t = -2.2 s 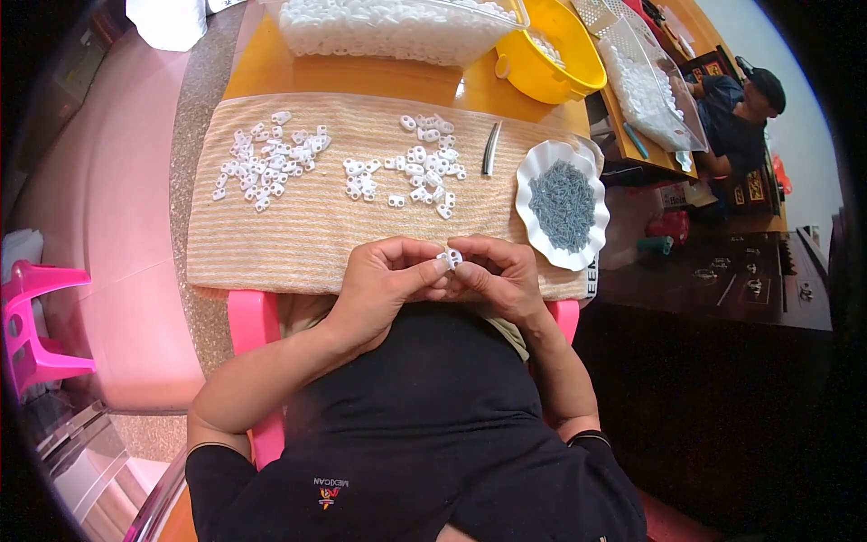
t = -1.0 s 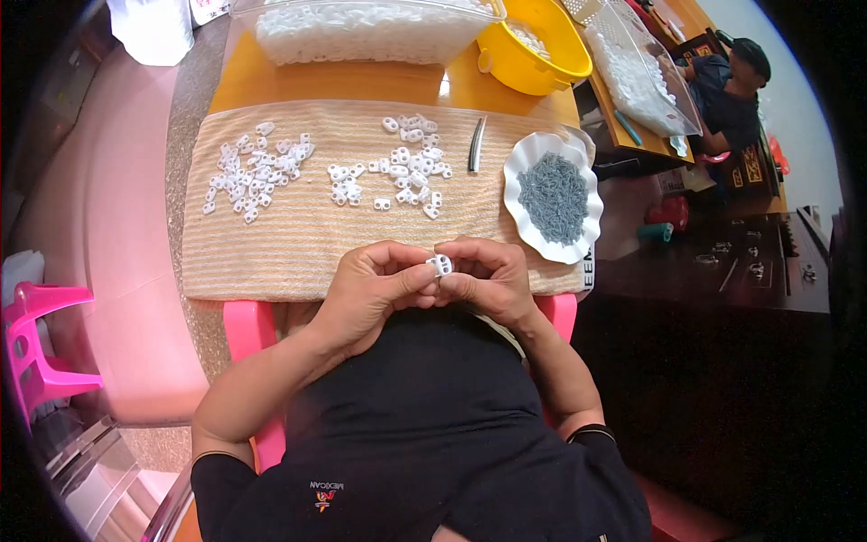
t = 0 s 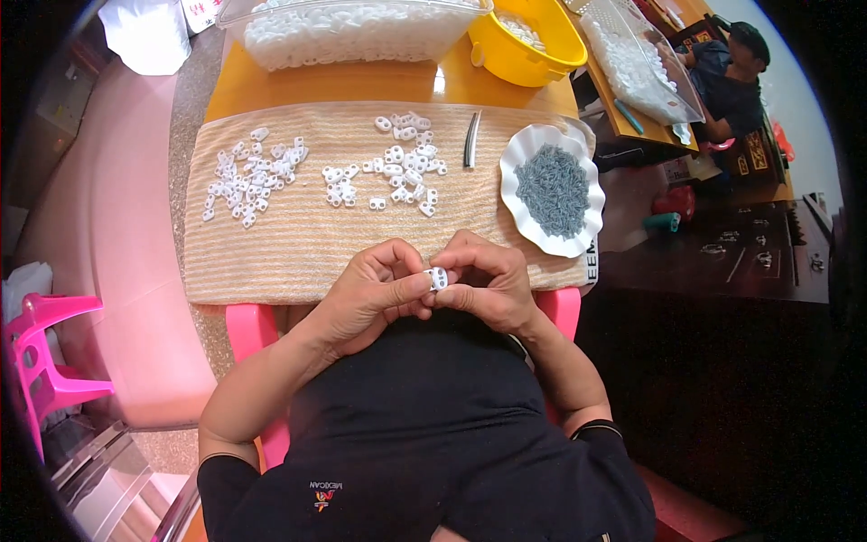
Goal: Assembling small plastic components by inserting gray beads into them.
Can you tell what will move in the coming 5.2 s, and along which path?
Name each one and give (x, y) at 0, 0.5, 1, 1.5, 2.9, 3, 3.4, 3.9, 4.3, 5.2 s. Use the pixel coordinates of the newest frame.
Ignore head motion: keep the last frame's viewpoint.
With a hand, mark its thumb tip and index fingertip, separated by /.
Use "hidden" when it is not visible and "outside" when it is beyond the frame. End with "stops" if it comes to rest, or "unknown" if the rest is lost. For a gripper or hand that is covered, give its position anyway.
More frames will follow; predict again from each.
left hand: (426, 276)/(419, 274) (426, 279)/(421, 278) (427, 279)/(424, 280) (426, 271)/(425, 270) (424, 272)/(426, 269) (422, 271)/(426, 268) (407, 243)/(416, 241) (409, 249)/(414, 249) (412, 253)/(414, 249) (418, 264)/(415, 254)
right hand: (438, 298)/(431, 266) (433, 300)/(427, 270) (441, 291)/(438, 280) (537, 128)/(535, 120) (454, 179)/(461, 179) (458, 181)/(465, 180) (438, 249)/(438, 243) (429, 256)/(428, 248) (430, 268)/(423, 257) (435, 257)/(426, 259)

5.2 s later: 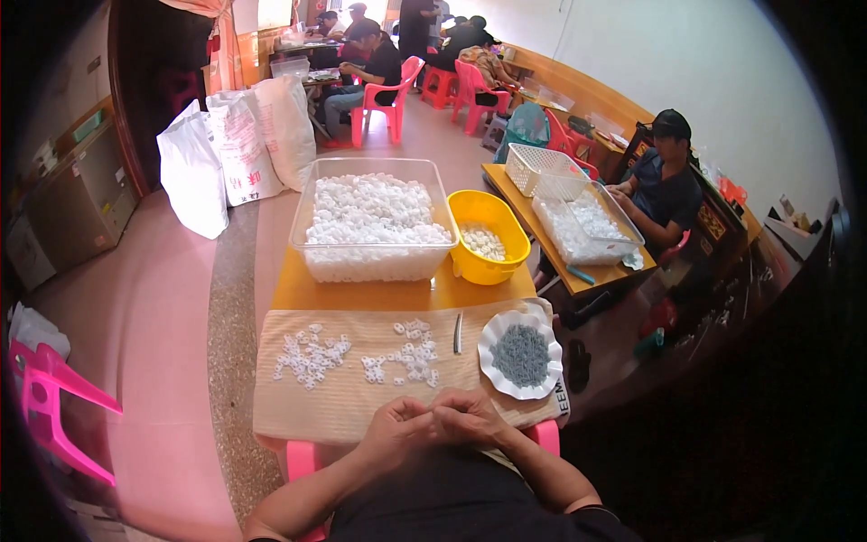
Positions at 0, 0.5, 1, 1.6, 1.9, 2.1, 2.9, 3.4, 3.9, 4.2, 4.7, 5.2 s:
right hand: (439, 412)/(434, 414) (435, 414)/(428, 406) (441, 417)/(435, 409) (448, 418)/(444, 411) (446, 421)/(442, 413) (446, 423)/(442, 415) (472, 406)/(472, 399) (545, 376)/(546, 366) (538, 380)/(539, 374) (536, 377)/(537, 374) (537, 373)/(539, 372) (541, 366)/(540, 361)

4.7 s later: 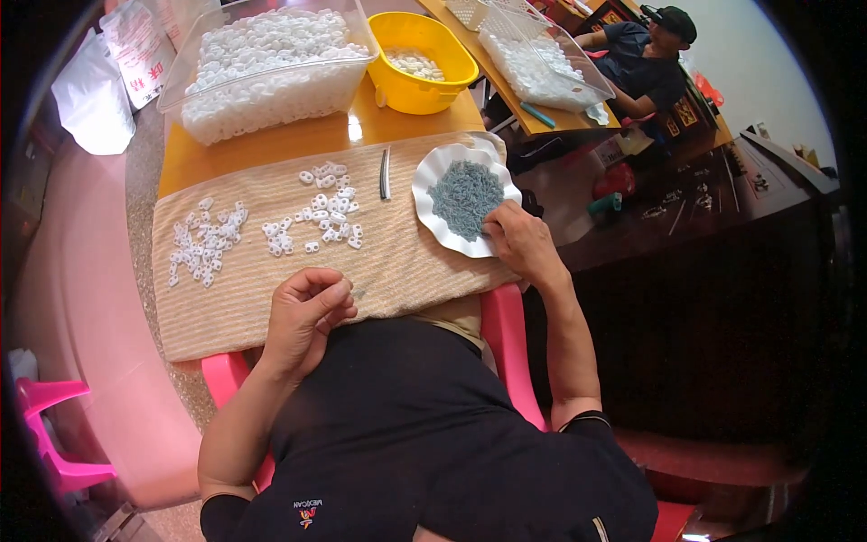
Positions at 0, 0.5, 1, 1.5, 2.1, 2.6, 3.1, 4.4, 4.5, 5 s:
left hand: (342, 285)/(340, 281) (345, 286)/(340, 281) (349, 289)/(347, 282) (353, 291)/(356, 287) (351, 289)/(352, 283) (351, 287)/(355, 275) stops
right hand: (492, 225)/(494, 223) (498, 215)/(496, 209) (438, 256)/(439, 254) (367, 303)/(371, 295) (367, 294)/(367, 289) (374, 278)/(370, 275) (371, 281)/(369, 278) (369, 281)/(363, 284) (369, 281)/(362, 283) (372, 284)/(364, 274)

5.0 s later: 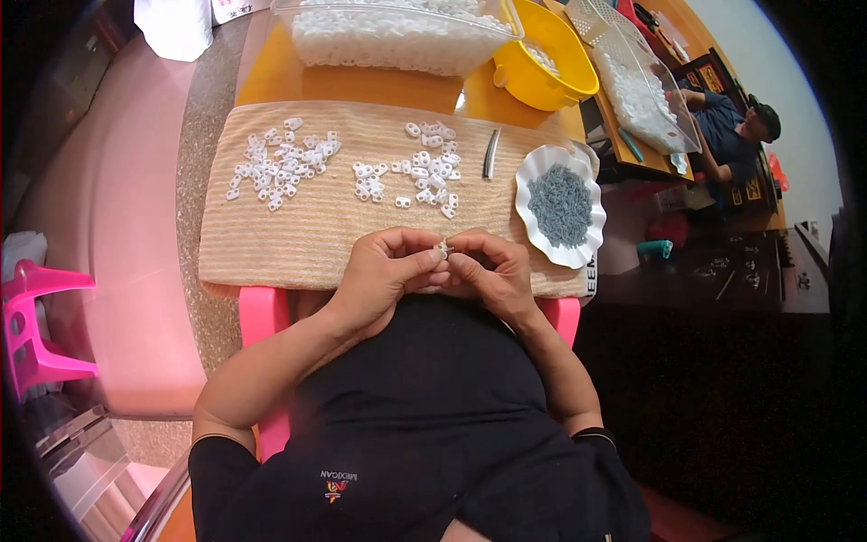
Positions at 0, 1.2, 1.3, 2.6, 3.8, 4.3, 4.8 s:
right hand: (455, 259)/(447, 246) (457, 189)/(456, 179) (452, 188)/(453, 178) (453, 192)/(457, 183) (484, 220)/(478, 212) (474, 224)/(470, 214) (471, 237)/(468, 214)

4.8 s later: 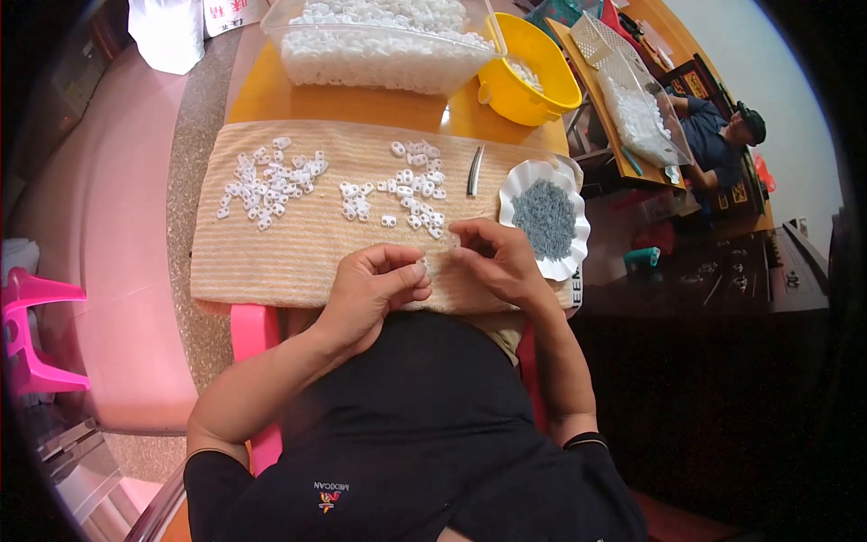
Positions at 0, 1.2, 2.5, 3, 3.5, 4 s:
white two-hole plastic shell: (455, 240) (446, 262) (436, 269) (436, 271) (438, 274) (439, 277)
left hand: (418, 266)/(420, 257) (422, 269)/(424, 262) (426, 272)/(429, 264) (425, 273)/(428, 265) (427, 276)/(429, 271) (427, 279)/(429, 273)
right hand: (457, 253)/(454, 231) (450, 274)/(440, 251) (445, 280)/(434, 258) (448, 279)/(434, 258) stops

